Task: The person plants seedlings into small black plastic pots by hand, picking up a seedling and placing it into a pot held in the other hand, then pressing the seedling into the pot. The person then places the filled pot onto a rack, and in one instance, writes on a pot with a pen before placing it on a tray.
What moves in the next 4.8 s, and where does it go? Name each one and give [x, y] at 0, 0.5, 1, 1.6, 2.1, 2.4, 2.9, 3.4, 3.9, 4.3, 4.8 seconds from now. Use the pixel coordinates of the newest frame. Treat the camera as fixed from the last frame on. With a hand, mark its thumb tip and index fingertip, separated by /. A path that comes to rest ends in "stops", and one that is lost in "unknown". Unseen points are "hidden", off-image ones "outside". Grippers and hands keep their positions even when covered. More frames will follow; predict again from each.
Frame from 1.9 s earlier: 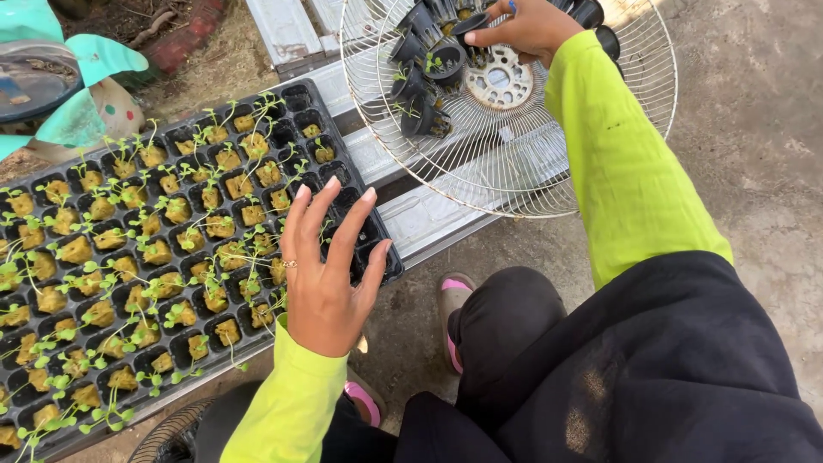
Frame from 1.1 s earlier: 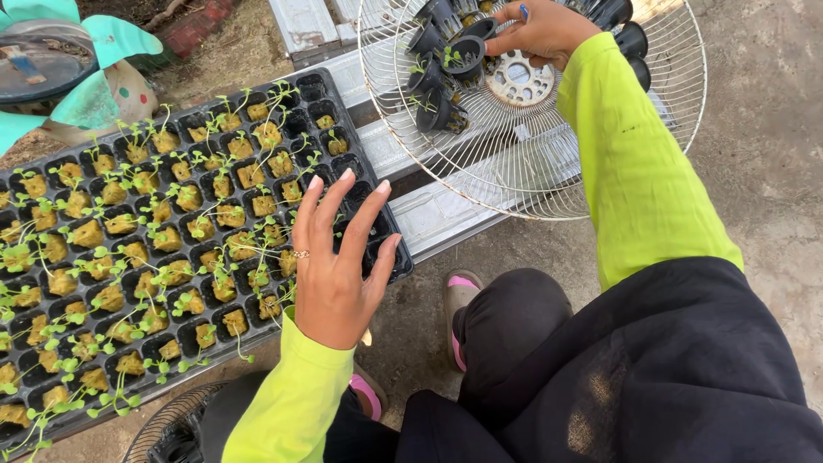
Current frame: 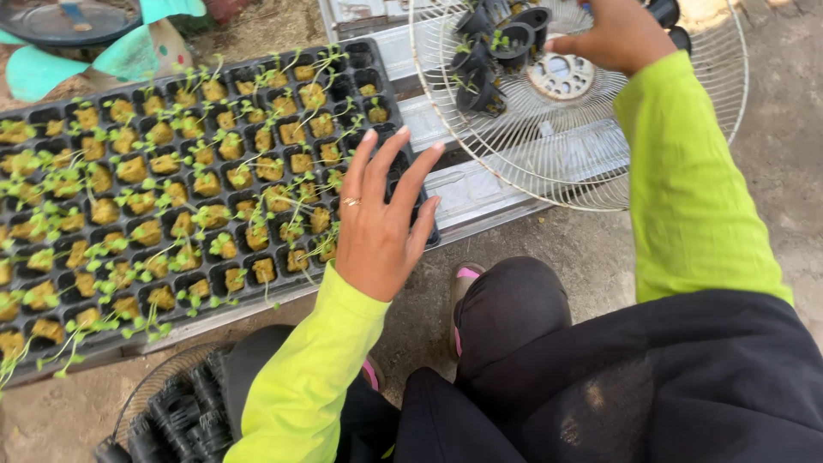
black plastic net pot: hidden hidden hidden hidden hidden hidden [272, 356] [252, 331] [253, 341] [254, 337] [177, 368]
blue tweezers: [585, 4] [358, 271] hidden hidden hidden [276, 343] [282, 337] hidden hidden hidden hidden
left hand: [429, 200]/[435, 150] [286, 317]/[260, 304] [189, 423]/[182, 417] [279, 383]/[241, 386] [284, 379]/[247, 383] [285, 381]/[246, 383] [284, 382]/[252, 382] [284, 379]/[246, 381] [281, 383]/[250, 380] [281, 377]/[253, 372] [186, 400]/[217, 364]
right hand: [552, 47]/outside [300, 293]/[299, 267] [193, 414]/[181, 400] [257, 363]/[277, 345] [262, 364]/[278, 348] [257, 367]/[271, 358] [260, 364]/[274, 351] [246, 332]/[255, 316] [256, 347]/[242, 333] [256, 343]/[242, 328] [161, 379]/[169, 351]

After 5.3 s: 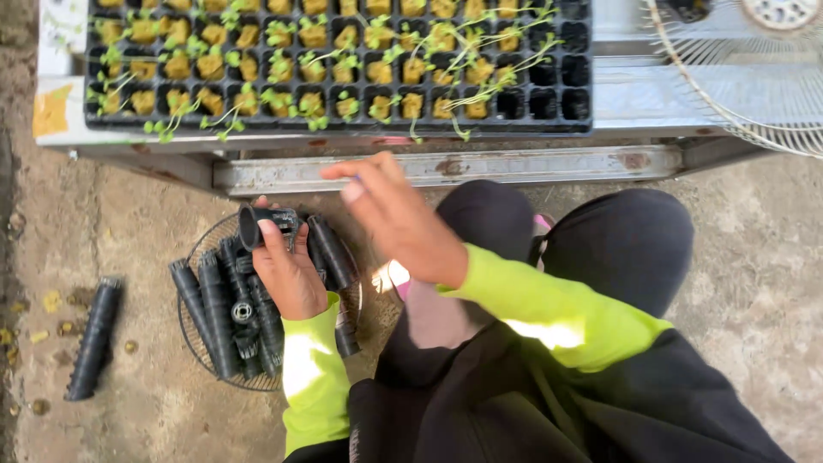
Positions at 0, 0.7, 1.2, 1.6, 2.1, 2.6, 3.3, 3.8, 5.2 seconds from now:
black plastic net pot: [267, 228] [502, 162] [543, 196] [539, 205] [537, 204] [534, 204] [525, 193] [509, 182] [445, 121]
blue tweezers: hidden [587, 16] [545, 52] [540, 58] [547, 46] [549, 50] hidden hidden [611, 81]
seedling in rockwool cube: [478, 72] [478, 72] [478, 72] [478, 72] [478, 72] [478, 72] [478, 72] [527, 74] [559, 52]
left hand: [257, 226]/[263, 201] [528, 172]/[513, 103] [545, 198]/[546, 138] [538, 212]/[540, 148] [534, 211]/[537, 147] [530, 211]/[534, 147] [528, 196]/[526, 134] [526, 182]/[512, 119] [483, 132]/[444, 57]
right hand: [345, 202]/[330, 169] outside/[604, 8] [555, 45]/[549, 47] [548, 51]/[544, 54] [556, 43]/[550, 48] [562, 35]/[549, 47] [587, 25]/[584, 37] [539, 78]/[531, 63] [569, 63]/[573, 52]

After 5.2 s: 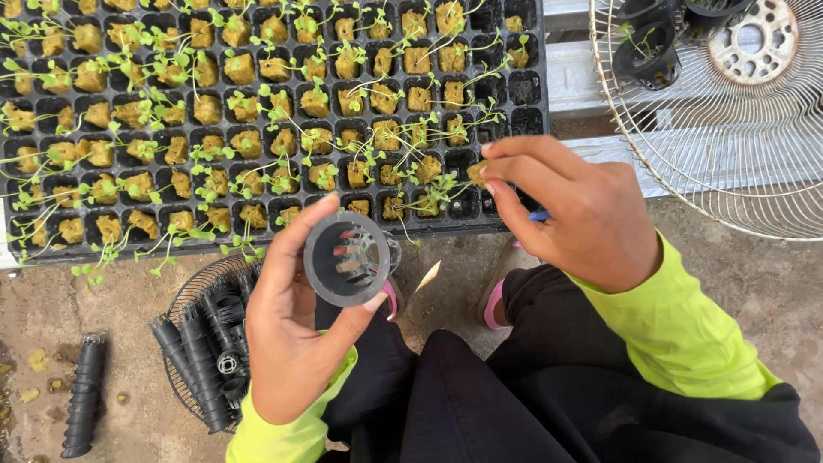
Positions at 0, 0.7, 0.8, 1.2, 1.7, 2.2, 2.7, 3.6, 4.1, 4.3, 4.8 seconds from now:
black plastic net pot: [350, 258] [364, 226] [413, 220] [511, 191] [509, 205] stops
blue tweezers: [539, 216] [661, 153] [705, 122] [674, 109] [648, 164] [650, 123] [647, 126] [656, 121] [653, 118] [649, 120] [646, 121]
seedling in rockwool cube: [478, 172] [550, 133] [578, 110] [601, 96] [607, 109] [560, 120] [536, 114] [531, 117] [524, 121] stops
left hand: [381, 295]/[330, 204] [365, 267]/[321, 170] [414, 257]/[380, 153] [529, 220]/[516, 178] [556, 171]/[544, 120] [535, 112]/[491, 61] [509, 123]/[439, 30] [511, 122]/[447, 36] [517, 134]/[450, 36] [504, 126]/[443, 42] [493, 129]/[491, 70]
right hand: [490, 188]/[493, 177] [562, 143]/[562, 133] [592, 123]/[595, 116] [620, 98]/[607, 89] [627, 108]/[590, 104] [582, 110]/[558, 72] [558, 119]/[551, 96] [543, 126]/[553, 102] [545, 123]/[550, 101] [547, 123]/[544, 93] [540, 129]/[547, 73]

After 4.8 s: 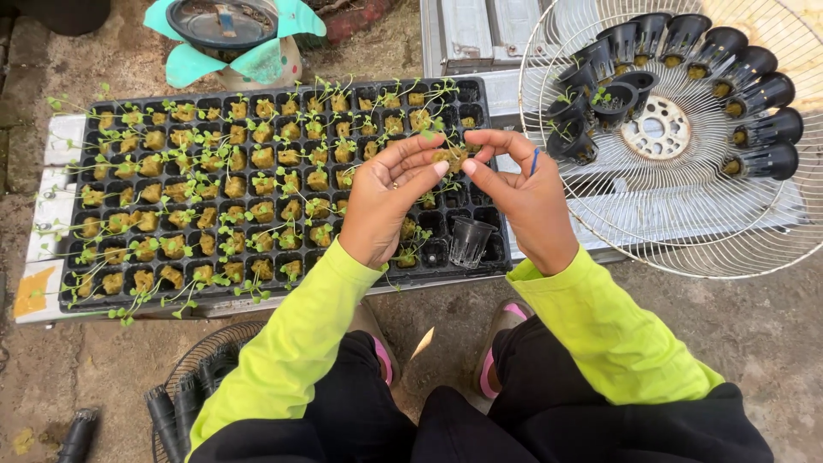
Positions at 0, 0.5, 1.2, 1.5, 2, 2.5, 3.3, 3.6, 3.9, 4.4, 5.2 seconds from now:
blue tweezers: [534, 162] [524, 165] [536, 161] [537, 163] [533, 176] [537, 173] [547, 177] [553, 174] stops
seedling in rockwool cube: [451, 159] [450, 167] [445, 166] [447, 166] [448, 174] [451, 177] [449, 173] [448, 172] [446, 168] [438, 159] [426, 152]
left hand: [441, 172]/[438, 141] [449, 181]/[441, 152] [434, 170]/[445, 147] [433, 168]/[447, 147] [437, 173]/[453, 152] [443, 180]/[458, 154] [445, 183]/[456, 150] [448, 183]/[455, 156] [445, 180]/[453, 152] [435, 172]/[443, 143] [427, 167]/[425, 125]
right hand: [470, 170]/[471, 139] [462, 173]/[458, 154] [467, 164]/[460, 150] [465, 163]/[461, 146] [463, 169]/[460, 152] [468, 169]/[463, 153] [474, 175]/[469, 159] stops

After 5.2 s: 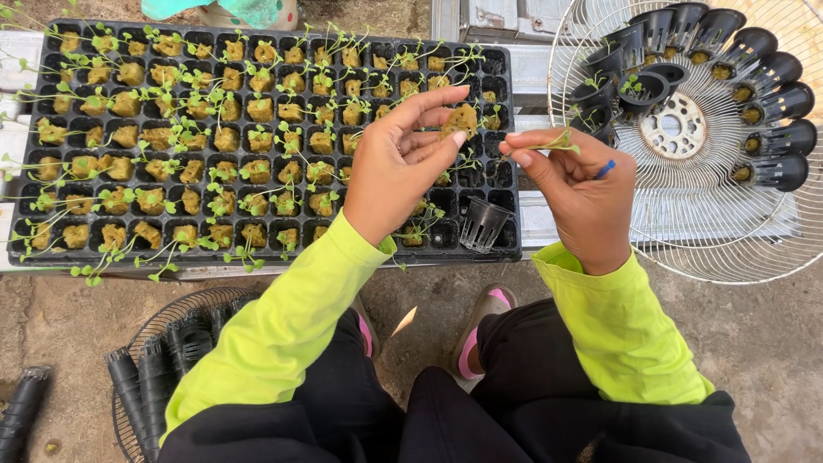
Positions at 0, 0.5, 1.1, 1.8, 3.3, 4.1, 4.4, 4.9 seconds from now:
blue tweezers: [604, 168] [582, 165] [576, 161] [583, 156] [567, 167] [576, 155] [580, 145] [579, 141]
seedling in rockwool cube: [460, 122] [480, 141] [482, 143] [487, 141] [484, 132] stops
left hand: [460, 139]/[462, 91] [482, 161]/[478, 107] [476, 158]/[479, 115] [479, 164]/[486, 116] [475, 152]/[482, 114] [474, 148]/[484, 114] [478, 149]/[485, 118] [479, 142]/[485, 114]
right hand: [517, 154]/[514, 138] [501, 153]/[507, 129] [499, 152]/[501, 134] [502, 150]/[509, 139] [505, 147]/[501, 127] [493, 160]/[503, 121] [495, 153]/[500, 130] [502, 148]/[496, 119]

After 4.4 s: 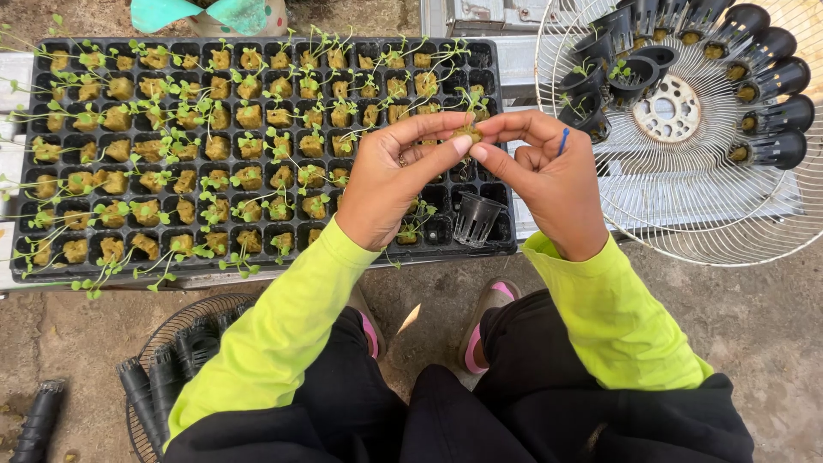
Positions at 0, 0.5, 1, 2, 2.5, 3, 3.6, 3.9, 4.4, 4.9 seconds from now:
black plastic net pot: [477, 219] [477, 219] [477, 219] [477, 219] [477, 219] [477, 219] [477, 219] [477, 219] [477, 219] [433, 129]
blue tweezers: [562, 141] [561, 138] [568, 141] [574, 140] [571, 138] [573, 135] [582, 135] [580, 140] [599, 128] [608, 132]
seedling in rockwool cube: [467, 134] [468, 134] [469, 137] [482, 135] [482, 134] [491, 134] [492, 128] [492, 126] [511, 116] [515, 115]
left hand: [461, 151]/[467, 120] [462, 145]/[467, 116] [460, 144]/[462, 119] [472, 144]/[472, 121] [475, 140]/[464, 121] [480, 149]/[478, 132] [484, 141]/[476, 125] [480, 140]/[476, 123] [487, 217]/[477, 168] [420, 135]/[414, 122]
right hand: [479, 154]/[483, 131] [486, 149]/[478, 121] [487, 155]/[484, 123] [494, 151]/[491, 125] [494, 150]/[486, 119] [501, 150]/[490, 109] [504, 140]/[507, 123] [500, 143]/[501, 118] [528, 127]/[525, 105] [528, 128]/[544, 110]

